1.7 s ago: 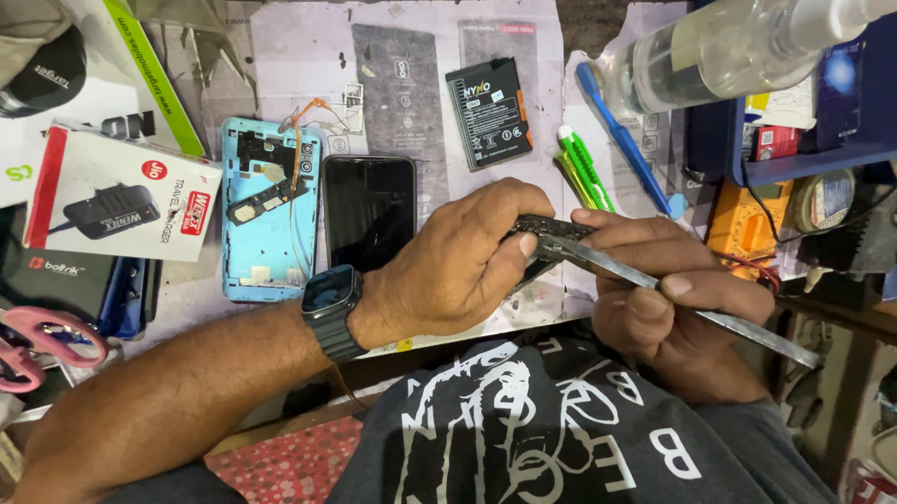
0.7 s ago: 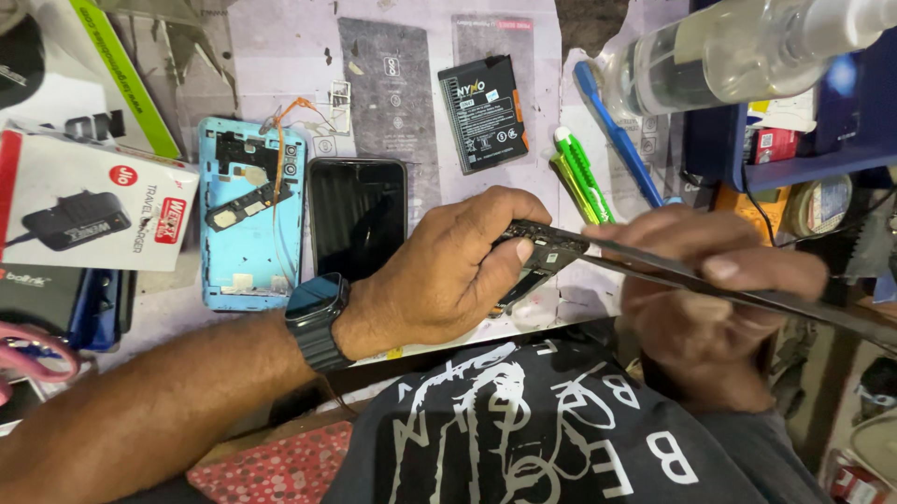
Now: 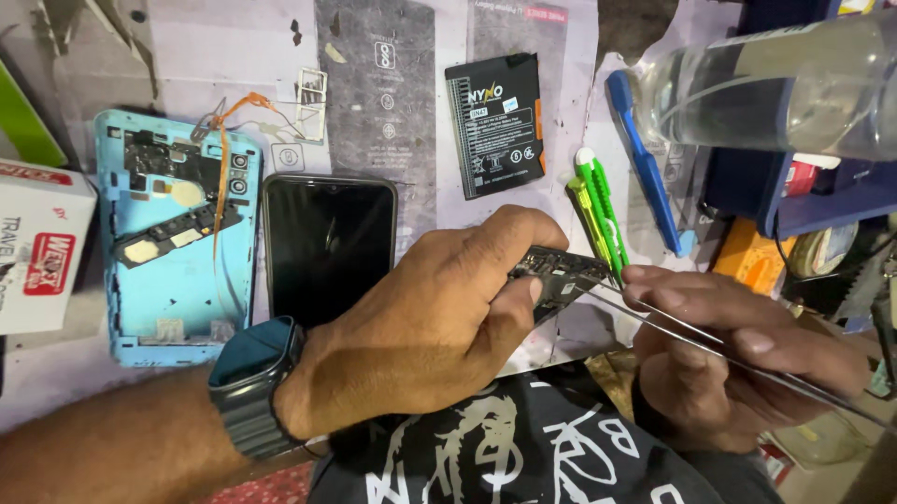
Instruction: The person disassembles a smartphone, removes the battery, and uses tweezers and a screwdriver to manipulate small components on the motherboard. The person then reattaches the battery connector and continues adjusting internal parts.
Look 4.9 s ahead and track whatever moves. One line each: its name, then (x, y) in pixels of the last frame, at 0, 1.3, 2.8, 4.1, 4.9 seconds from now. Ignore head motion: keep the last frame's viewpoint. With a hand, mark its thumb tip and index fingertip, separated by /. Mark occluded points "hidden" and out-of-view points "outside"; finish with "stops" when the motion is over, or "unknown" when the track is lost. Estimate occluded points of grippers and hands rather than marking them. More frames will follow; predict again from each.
long metal tweezers: (740, 361) (733, 353) stops
right hand: (701, 342)/(758, 324) (681, 333)/(733, 308) (669, 338)/(722, 313) (673, 327)/(716, 308) (671, 323)/(713, 302)

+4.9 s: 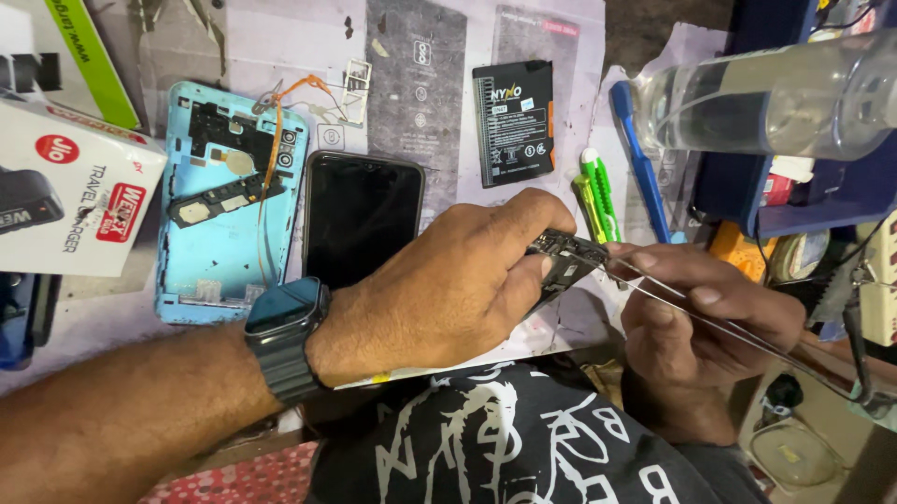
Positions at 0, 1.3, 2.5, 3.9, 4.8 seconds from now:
opened smartphone with exposed motherboard: (561, 266) (558, 277) (557, 279) (557, 284) (572, 292)
long metal tweezers: (729, 332) (713, 328) (713, 331) (714, 335) (789, 391)
left hand: (542, 270)/(558, 234) (545, 266)/(563, 236) (538, 269)/(560, 238) (542, 276)/(563, 245) (562, 283)/(591, 253)
right hand: (674, 306)/(712, 288) (662, 302)/(713, 296) (661, 300)/(712, 295) (664, 310)/(716, 300) (723, 379)/(799, 343)

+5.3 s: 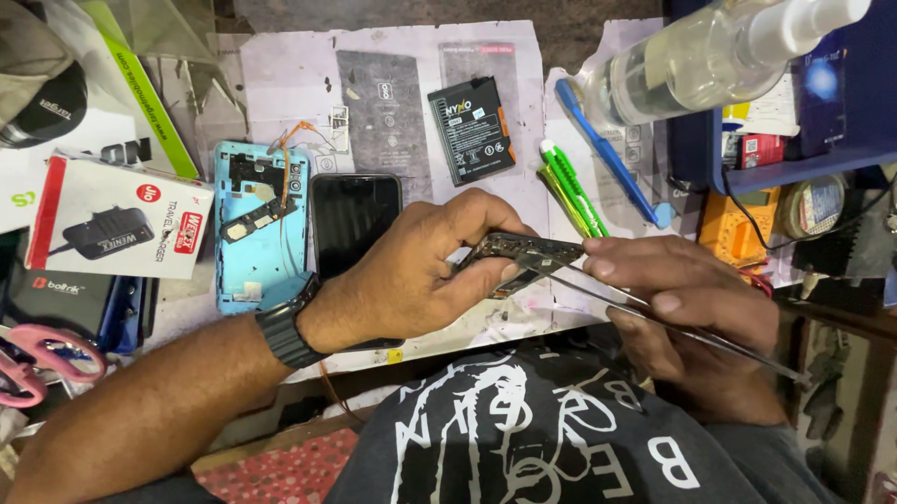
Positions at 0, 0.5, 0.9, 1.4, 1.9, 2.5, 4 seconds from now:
long metal tweezers: (677, 325) (675, 319) (675, 319) (674, 314) (672, 311) (671, 309) (666, 301)
right hand: (616, 305)/(678, 295) (617, 296)/(672, 286) (613, 291)/(670, 287) (613, 284)/(673, 278) (613, 282)/(672, 279) (614, 281)/(672, 273) (618, 276)/(665, 272)

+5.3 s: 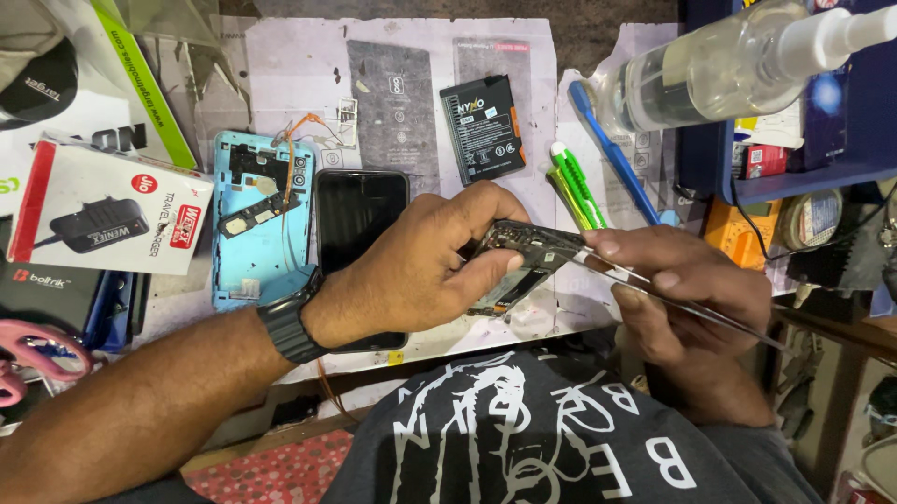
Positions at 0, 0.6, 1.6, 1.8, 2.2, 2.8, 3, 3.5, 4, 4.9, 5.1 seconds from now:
long metal tweezers: (670, 298) (662, 290) (673, 305) (670, 299) (671, 292) (672, 293) (675, 294) (670, 291) (671, 288) (687, 325) (679, 323)
left hand: (515, 259)/(518, 235) (515, 253)/(513, 225) (514, 260)/(516, 231) (515, 259)/(517, 230) (515, 259)/(515, 228) (515, 258)/(517, 229) (515, 260)/(518, 231) (512, 258)/(519, 220) (513, 260)/(520, 216) (520, 271)/(531, 227) (519, 273)/(534, 231)
right hand: (626, 280)/(681, 271) (614, 266)/(656, 262) (621, 286)/(677, 277) (617, 278)/(671, 270) (620, 270)/(663, 259) (614, 273)/(669, 266) (615, 272)/(671, 266) (615, 271)/(666, 262) (619, 270)/(664, 262) (622, 300)/(673, 291) (624, 302)/(656, 294)

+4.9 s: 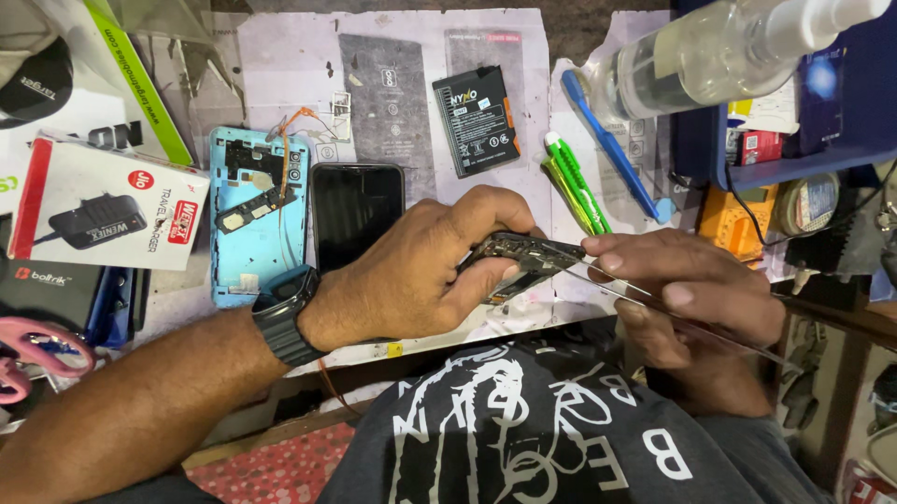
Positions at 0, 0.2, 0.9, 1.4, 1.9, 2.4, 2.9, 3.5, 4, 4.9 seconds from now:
opened smartphone with exposed motherboard: (526, 262) (525, 263) (526, 266) (524, 266) (528, 268) (527, 269) (506, 278) (498, 284) (496, 284) (510, 267)
long metal tweezers: (683, 319) (674, 318) (672, 313) (670, 314) (673, 313) (681, 322) (668, 290) (656, 271) (655, 265) (658, 287)
left hand: (513, 268)/(523, 223) (513, 270)/(527, 227) (517, 273)/(525, 231) (518, 274)/(525, 231) (519, 277)/(528, 235) (519, 276)/(529, 235) (508, 253)/(510, 213) (506, 247)/(509, 212) (505, 248)/(508, 215) (504, 259)/(506, 224)
right hand: (617, 295)/(667, 286) (619, 297)/(651, 289) (619, 288)/(655, 285) (617, 286)/(649, 284) (622, 290)/(649, 287) (633, 303)/(660, 292) (610, 265)/(645, 254) (594, 248)/(629, 237) (597, 247)/(628, 234) (604, 269)/(634, 262)

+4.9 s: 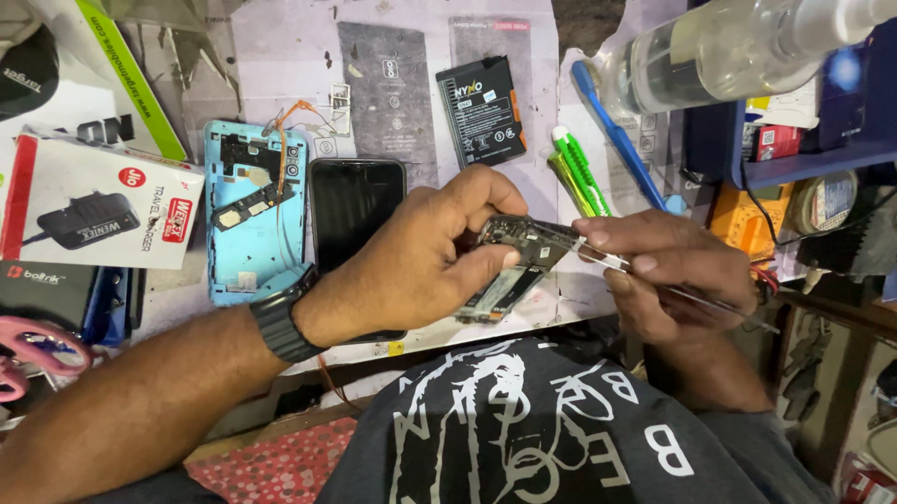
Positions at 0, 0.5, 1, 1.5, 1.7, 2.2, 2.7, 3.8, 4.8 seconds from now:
opened smartphone with exposed motherboard: (516, 265) (538, 261) (538, 248) (528, 244) (527, 246) (532, 250) (537, 253) (540, 243) (534, 239)
long metal tweezers: (670, 287) (737, 315) (623, 327) (597, 325) (597, 326) (609, 323) (636, 286) (629, 306) (627, 289)
left hand: (510, 256)/(512, 220) (525, 263)/(539, 233) (536, 269)/(545, 223) (530, 267)/(537, 221) (530, 267)/(533, 221) (529, 268)/(535, 224) (530, 264)/(539, 232) (528, 251)/(547, 220) (527, 239)/(542, 217)
right hand: (614, 267)/(645, 260) (756, 326)/(734, 285) (563, 268)/(583, 250) (549, 252)/(555, 243) (547, 251)/(553, 245) (543, 255)/(566, 247) (547, 261)/(577, 215) (545, 260)/(579, 241) (544, 245)/(574, 235)

